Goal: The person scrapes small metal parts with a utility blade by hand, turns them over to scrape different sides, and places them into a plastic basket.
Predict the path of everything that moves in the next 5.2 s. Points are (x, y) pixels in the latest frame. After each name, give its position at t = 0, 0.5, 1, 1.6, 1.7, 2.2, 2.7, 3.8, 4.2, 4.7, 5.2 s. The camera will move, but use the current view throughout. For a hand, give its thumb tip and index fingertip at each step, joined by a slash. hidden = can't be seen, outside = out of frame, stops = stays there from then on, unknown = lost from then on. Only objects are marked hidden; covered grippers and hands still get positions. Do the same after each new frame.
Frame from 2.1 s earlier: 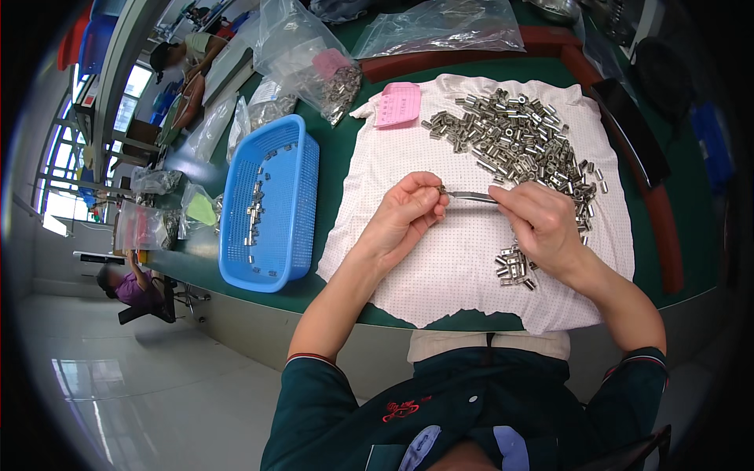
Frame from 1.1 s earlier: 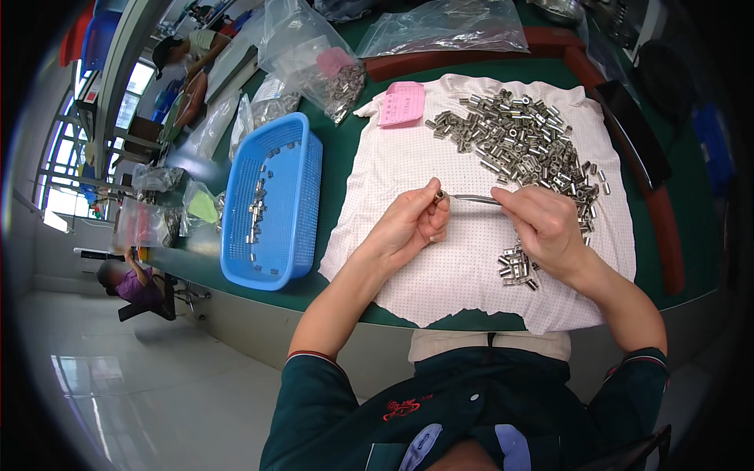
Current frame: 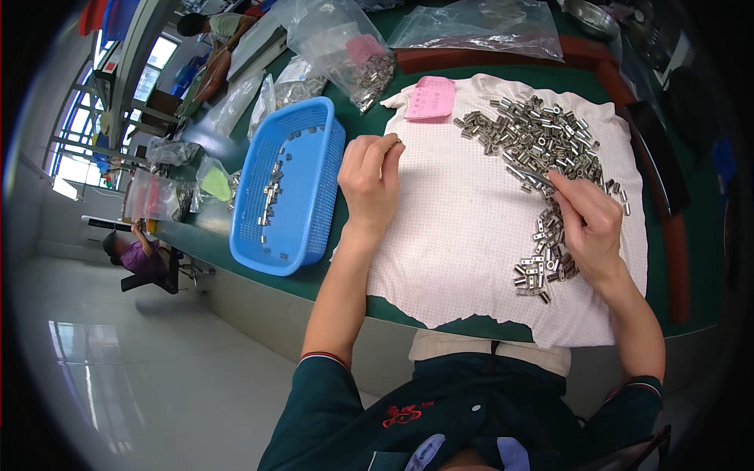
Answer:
silver utility knife: (542, 181) (579, 164) (604, 148) (609, 143) (610, 145) (611, 141) (609, 143) (596, 148) stops
small cylindrical metal part: (398, 141) (422, 156) hidden hidden hidden hidden hidden (416, 151) stops
left hand: (404, 150)/(400, 147) (416, 151)/(425, 147) (434, 157)/(438, 159) (422, 153)/(420, 155) (416, 152)/(417, 150) (414, 145)/(427, 151) (415, 145)/(432, 145) (414, 153)/(423, 139) (415, 155)/(427, 143) stops
right hand: (561, 192)/(555, 175) (589, 176)/(580, 156) (611, 163)/(603, 143) (616, 159)/(609, 140) (616, 159)/(608, 140) (618, 159)/(611, 138) (619, 160)/(611, 139) (607, 163)/(599, 141) stops

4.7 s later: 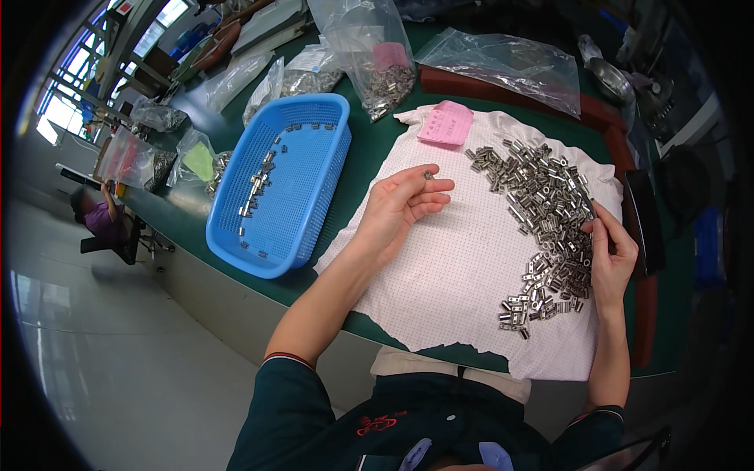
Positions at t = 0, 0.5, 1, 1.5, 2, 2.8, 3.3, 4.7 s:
silver utility knife: (590, 207) (588, 208) (587, 207) (586, 206) (589, 210) (575, 209) (569, 213) (505, 247)
small cylindrical metal part: (428, 175) (427, 176) (430, 177) (428, 179) (429, 176) (408, 184) (421, 182) (470, 231)
left hand: (423, 174)/(436, 168) (421, 175)/(437, 170) (424, 174)/(437, 169) (421, 175)/(437, 170) (421, 169)/(434, 168) (399, 170)/(415, 164) (415, 178)/(430, 173) (466, 233)/(467, 219)
right hand: (596, 221)/(594, 201) (595, 222)/(592, 202) (594, 223)/(591, 202) (594, 222)/(591, 202) (595, 222)/(592, 203) (580, 223)/(581, 208) (576, 225)/(576, 212) (527, 265)/(519, 246)

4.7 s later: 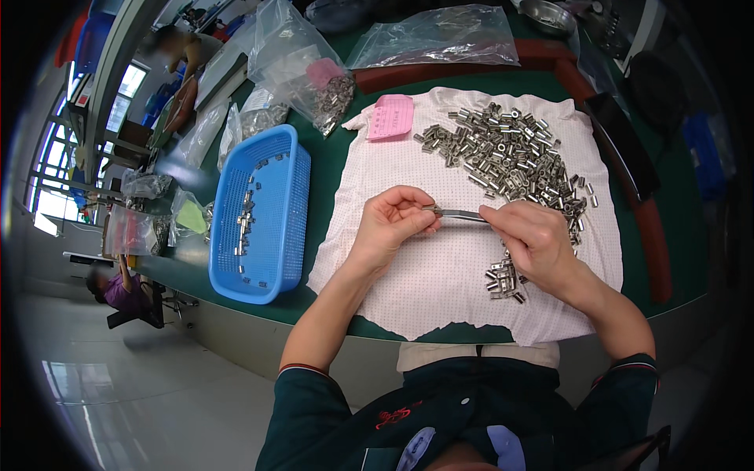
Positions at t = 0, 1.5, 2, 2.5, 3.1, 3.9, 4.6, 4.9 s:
left hand: (432, 215)/(430, 201) (424, 200)/(434, 209) (421, 195)/(431, 214) (421, 193)/(430, 210) (423, 194)/(431, 210) stops

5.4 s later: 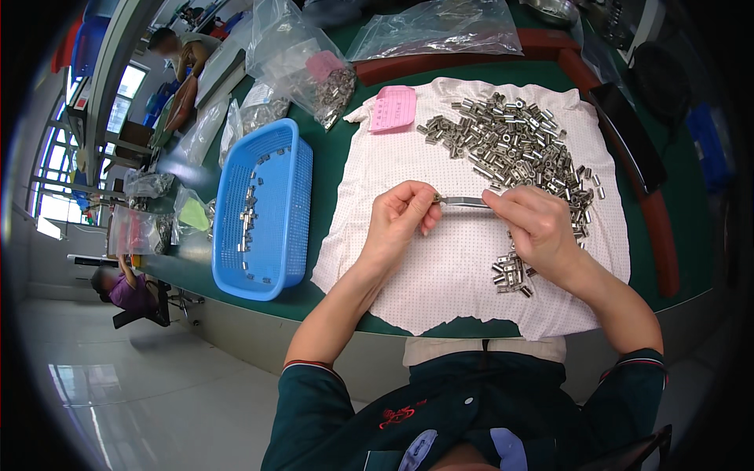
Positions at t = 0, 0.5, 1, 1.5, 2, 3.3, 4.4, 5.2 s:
silver utility knife: (477, 203) (481, 194) (479, 205) (476, 203) (476, 202) (484, 192) (492, 191) (526, 193)
small cylindrical metal part: (437, 198) (430, 194) (437, 194) (437, 200) (433, 200) (430, 195) (434, 189) (420, 183)
left hand: (429, 190)/(438, 196) (425, 185)/(437, 201) (432, 194)/(437, 191) (431, 194)/(439, 196) (427, 188)/(437, 202) (422, 183)/(436, 204) (429, 191)/(435, 181) (410, 180)/(420, 176)
right hand: (509, 213)/(489, 198) (510, 207)/(493, 189) (502, 212)/(489, 200) (513, 213)/(489, 196) (518, 212)/(491, 193) (514, 204)/(498, 185) (516, 200)/(503, 184) (548, 197)/(538, 188)

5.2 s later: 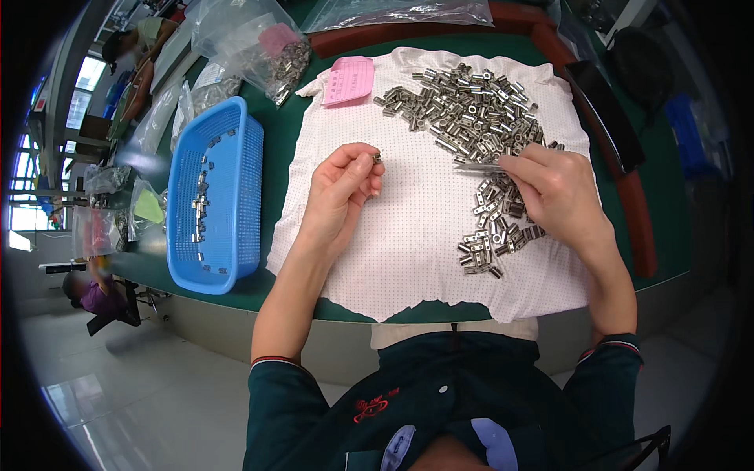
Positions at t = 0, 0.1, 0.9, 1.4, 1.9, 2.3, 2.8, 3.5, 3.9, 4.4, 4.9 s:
silver utility knife: (495, 168) (487, 158) (475, 158) (491, 162) (499, 158) (481, 159) (448, 175) (442, 188) (440, 186) (447, 170) (478, 152)
small cylindrical metal part: (377, 159) (377, 158) (391, 170) (371, 246) (354, 312) (329, 183) (386, 167) (398, 181) (395, 182) (385, 177) (307, 130)
left hand: (366, 156)/(377, 151) (366, 156)/(377, 152) (384, 166)/(391, 166) (399, 288)/(402, 282) (355, 311)/(358, 308) (321, 180)/(330, 181) (374, 163)/(384, 161) (390, 176)/(396, 171) (384, 171)/(398, 178) (372, 161)/(388, 182) (309, 135)/(302, 132)
right hand: (519, 173)/(509, 163) (518, 173)/(508, 164) (508, 171)/(494, 150) (517, 168)/(507, 147) (518, 166)/(508, 148) (497, 174)/(491, 146) (491, 190)/(468, 167) (482, 202)/(459, 181) (489, 199)/(458, 175) (493, 185)/(467, 158) (511, 170)/(490, 140)

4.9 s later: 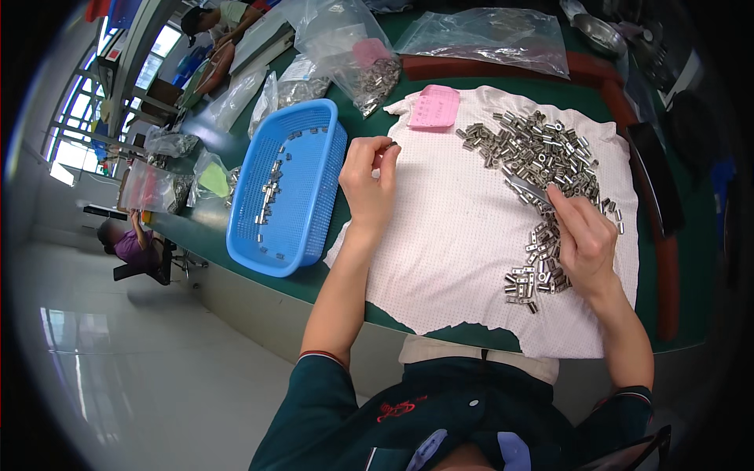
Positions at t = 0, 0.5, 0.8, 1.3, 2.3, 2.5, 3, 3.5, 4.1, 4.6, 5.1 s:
silver utility knife: (541, 194) (551, 188) (584, 176) (624, 148) (696, 216) (701, 256) (658, 330) (651, 326) (648, 321) stops
small cylindrical metal part: (392, 144) (393, 154) (394, 160) hidden hidden hidden hidden hidden hidden hidden hidden
left hand: (394, 149)/(387, 145) (397, 155)/(391, 156) (388, 150)/(394, 148) (412, 155)/(409, 156) (430, 164)/(426, 161) (430, 170)/(419, 167) (327, 169)/(318, 161) (241, 239)/(221, 225) (324, 390)/(317, 388) (334, 350)/(328, 338) (331, 361)/(326, 352)
right hand: (566, 216)/(553, 186) (573, 209)/(562, 180) (587, 197)/(585, 164) (617, 173)/(618, 144) (705, 181)/(666, 149) (724, 235)/(685, 190) (673, 313)/(646, 291) (670, 307)/(643, 288) (670, 310)/(640, 293) (669, 299)/(641, 290) (670, 296)/(643, 287)

